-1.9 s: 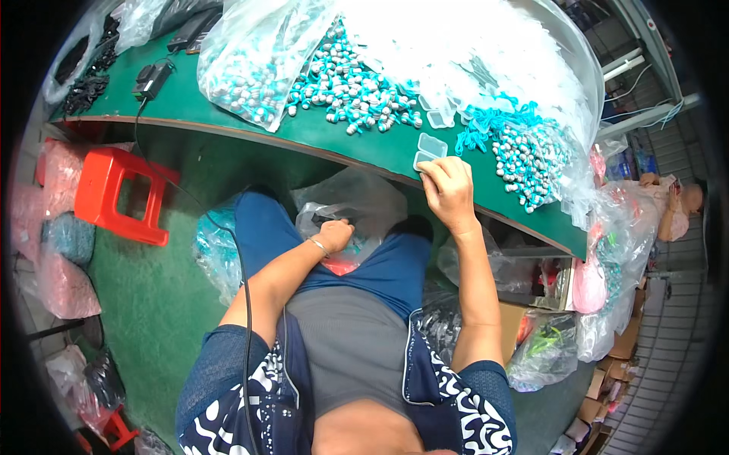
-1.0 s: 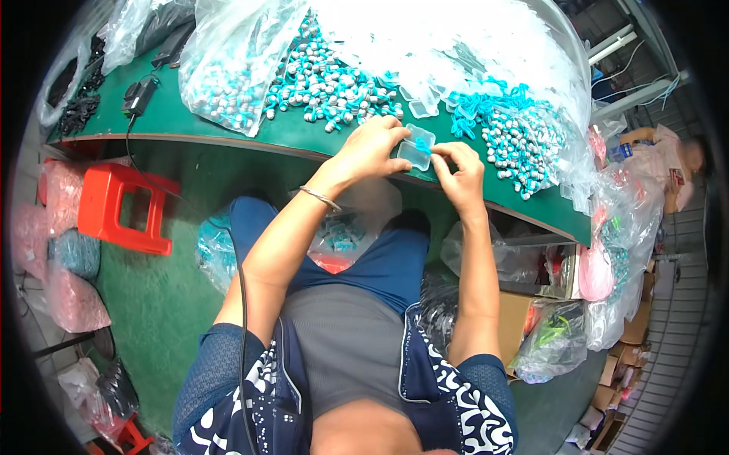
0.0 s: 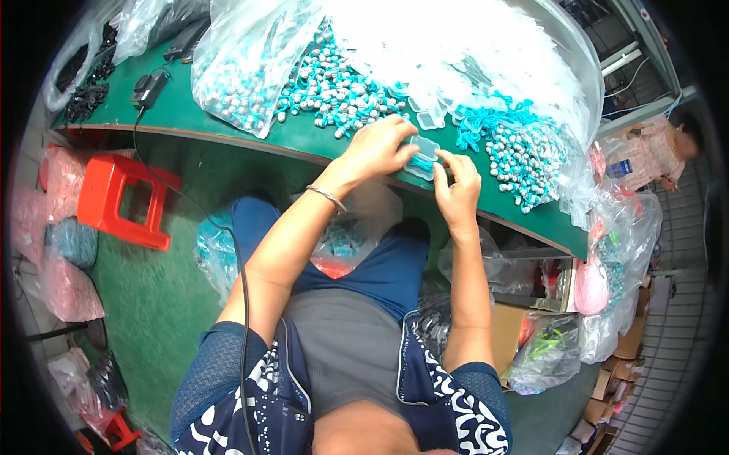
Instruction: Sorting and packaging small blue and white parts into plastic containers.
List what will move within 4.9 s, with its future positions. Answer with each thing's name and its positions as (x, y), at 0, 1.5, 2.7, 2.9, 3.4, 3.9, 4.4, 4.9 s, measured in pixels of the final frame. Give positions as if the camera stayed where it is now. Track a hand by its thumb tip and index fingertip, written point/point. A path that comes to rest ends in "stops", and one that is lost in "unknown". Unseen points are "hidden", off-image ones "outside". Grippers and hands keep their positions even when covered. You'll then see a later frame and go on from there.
blue and white earplug: hidden (399, 145) (393, 157) (403, 153) (411, 160) (418, 166) (418, 169) hidden
blue and white earplug: hidden hidden (463, 165) (442, 169) (429, 167) (429, 168) (429, 173) hidden
left hand: (413, 151)/(412, 134) (395, 151)/(391, 142) (384, 158)/(388, 150) (393, 155)/(396, 146) (411, 164)/(413, 161) (411, 172)/(417, 151) (412, 175)/(423, 137) (416, 169)/(408, 159)
right hand: (434, 166)/(435, 159) (465, 157)/(467, 149) (464, 172)/(467, 167) (444, 176)/(448, 171) (432, 173)/(434, 169) (439, 155)/(441, 146) (439, 159)/(444, 150) (422, 171)/(423, 155)

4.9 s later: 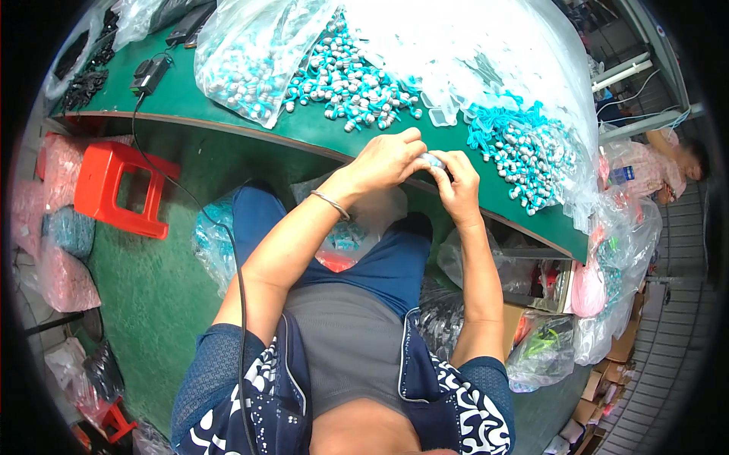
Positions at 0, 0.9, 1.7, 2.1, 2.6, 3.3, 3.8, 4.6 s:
clear hinged plastic case: (441, 110) (437, 140) (437, 152) stops
bundled blue cord: hidden hidden (473, 138) (434, 154) stops
blue and white earplug: hidden hidden hidden hidden hidden (408, 148) (408, 149) (426, 154)
blue and white earplug: hidden hidden hidden hidden hidden (485, 152) (471, 161) (471, 160)
left hand: (424, 166)/(417, 156) (344, 244)/(341, 236) (415, 146)/(417, 130) (427, 170)/(429, 140) (425, 169)/(427, 140) (404, 146)/(409, 142) (405, 146)/(405, 137) (422, 155)/(425, 145)
right hand: (431, 168)/(433, 153) (436, 156)/(439, 150) (479, 141)/(483, 138) (446, 162)/(445, 157) (451, 161)/(447, 154) (480, 158)/(485, 151) (474, 165)/(475, 159) (470, 166)/(473, 165)

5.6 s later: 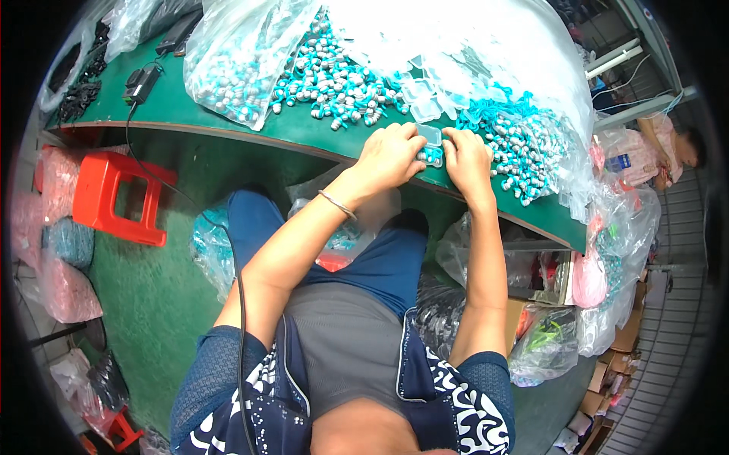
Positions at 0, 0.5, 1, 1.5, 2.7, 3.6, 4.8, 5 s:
clear hinged plastic case: (429, 146) (431, 153) (428, 161) (425, 160) hidden hidden hidden hidden
clear hinged plastic case: hidden hidden hidden hidden (436, 141) (416, 154) stops
bundled blue cord: hidden hidden hidden hidden hidden (464, 123) (408, 159) (409, 158)
left hand: (419, 166)/(422, 142) (418, 171)/(426, 151) (417, 169)/(423, 147) (415, 163)/(413, 152) (381, 226)/(384, 219) (410, 173)/(406, 146) stops
right hand: (445, 143)/(445, 134) (439, 146)/(445, 136) (439, 156)/(442, 150) (426, 166)/(429, 153) (441, 158)/(443, 147) (467, 138)/(465, 132) (419, 164)/(419, 159) (418, 162)/(419, 155)

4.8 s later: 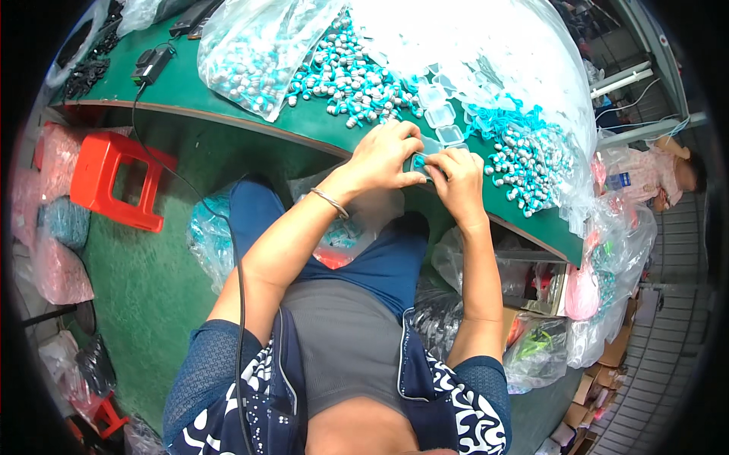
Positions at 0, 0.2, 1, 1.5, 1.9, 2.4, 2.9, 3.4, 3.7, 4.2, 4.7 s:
blue and white earplug: hidden hidden hidden hidden (408, 139) (411, 138) (416, 152) (421, 167) (418, 169) hidden hidden
blue and white earplug: hidden hidden (497, 168) (466, 173) (466, 175) (468, 172) (430, 167) (434, 170) (431, 172) hidden hidden
left hand: (418, 178)/(418, 149) (420, 178)/(418, 148) (409, 118)/(412, 116) (397, 141)/(399, 128) (402, 144)/(400, 135) (406, 140)/(406, 132) (415, 169)/(418, 161) (413, 177)/(423, 153) (410, 179)/(420, 156) (412, 176)/(423, 150) (410, 174)/(406, 165)
right hand: (428, 168)/(429, 163) (427, 166)/(429, 159) (499, 171)/(500, 167) (465, 177)/(470, 174) (465, 181)/(469, 177) (466, 178)/(471, 174) (435, 174)/(438, 170) (443, 158)/(444, 149) (435, 153)/(438, 142) (428, 182)/(435, 162) (417, 179)/(420, 164)

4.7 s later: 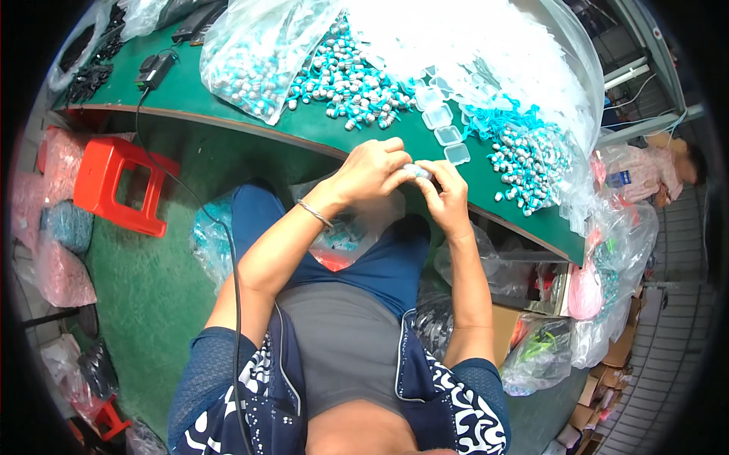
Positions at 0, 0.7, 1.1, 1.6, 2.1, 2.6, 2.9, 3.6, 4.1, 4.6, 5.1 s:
clear hinged plastic case: (452, 144) (429, 150) (434, 150) stops
bundled blue cord: hidden hidden hidden (474, 128) (447, 148) (430, 153) stops
blue and white earplug: hidden hidden hidden hidden (499, 196) (499, 196) (499, 196) (500, 197) (501, 197) (465, 167) (463, 165)
left hand: (410, 175)/(406, 166) (341, 240)/(341, 230) (389, 140)/(386, 132) (396, 132)/(395, 127) (415, 152)/(420, 136) (419, 165)/(426, 143) (419, 164)/(427, 143) (408, 149)/(416, 136) (406, 151)/(413, 142) (407, 145)/(411, 135) (403, 151)/(411, 147)
right hand: (417, 180)/(419, 165) (445, 164)/(440, 162) (447, 164)/(441, 161) (465, 139)/(467, 134) (456, 162)/(460, 155) (437, 166)/(439, 161) (434, 159)/(437, 154) (503, 184)/(503, 180) (494, 193)/(499, 190) (466, 171)/(469, 168) (462, 171)/(465, 167)

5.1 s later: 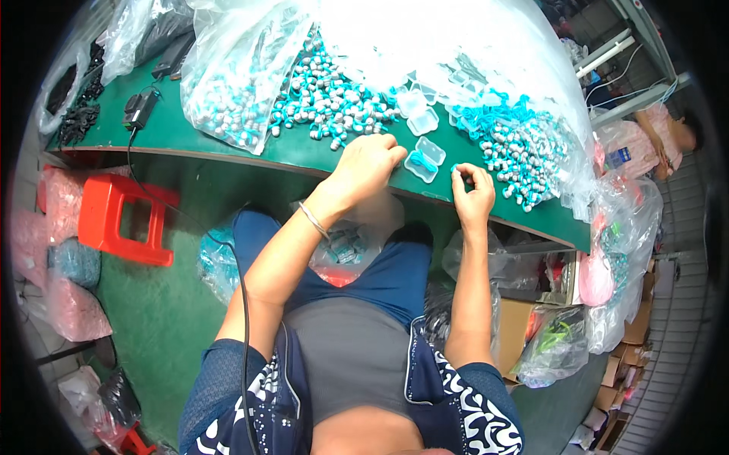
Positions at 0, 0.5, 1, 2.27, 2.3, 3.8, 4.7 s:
blue and white earplug: hidden hidden (395, 158) hidden hidden (417, 169) hidden
blue and white earplug: (454, 168) (454, 168) (454, 166) (428, 168) (428, 168) (429, 174) hidden
left hand: (391, 163)/(399, 158) (395, 167)/(401, 158) (392, 162)/(393, 153) (410, 163)/(410, 163) (410, 164)/(410, 164) (414, 179)/(418, 153) (417, 174)/(420, 155)
right hand: (455, 174)/(458, 170) (452, 174)/(456, 170) (454, 172)/(459, 170) (429, 173)/(432, 172) (429, 173)/(432, 172) (435, 155)/(439, 146) (426, 178)/(433, 163)

